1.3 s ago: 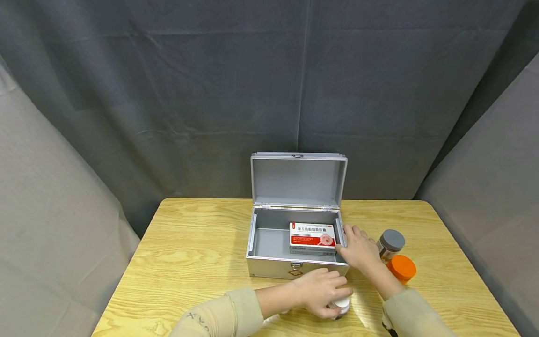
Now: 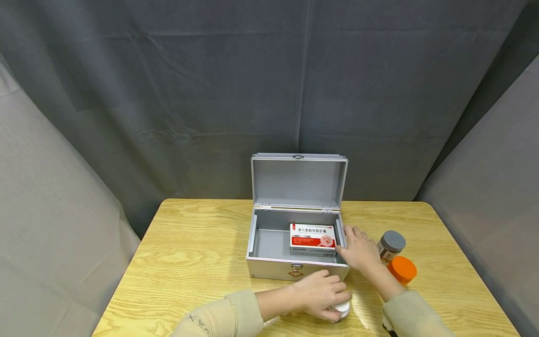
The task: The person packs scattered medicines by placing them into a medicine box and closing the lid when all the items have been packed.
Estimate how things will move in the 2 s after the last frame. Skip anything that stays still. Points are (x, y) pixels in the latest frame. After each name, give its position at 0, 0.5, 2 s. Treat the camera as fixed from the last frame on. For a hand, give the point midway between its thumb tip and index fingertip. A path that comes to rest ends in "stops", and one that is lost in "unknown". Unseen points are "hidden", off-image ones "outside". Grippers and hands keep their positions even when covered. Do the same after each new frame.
dark bottle with white cap: (338, 305) (339, 301) (323, 240)
left hand: (349, 303) (350, 298) (335, 232)

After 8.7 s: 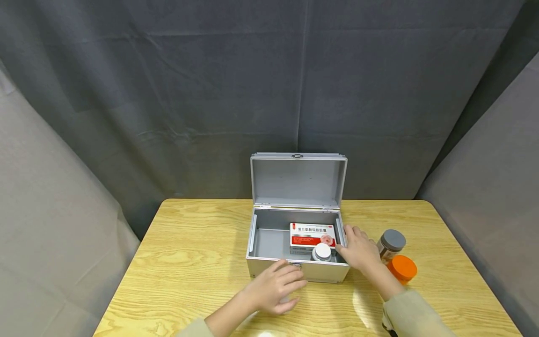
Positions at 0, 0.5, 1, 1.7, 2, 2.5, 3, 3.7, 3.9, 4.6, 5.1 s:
small white pill bottle: (284, 302) (284, 302) (284, 302) (284, 303) (284, 303) (285, 302) (292, 301) (299, 278) (298, 267) (295, 241) (295, 238)
left hand: (310, 288) (302, 289) (300, 294) (298, 297) (298, 298) (298, 298) (304, 295) (310, 272) (310, 261) (306, 235) (308, 233)

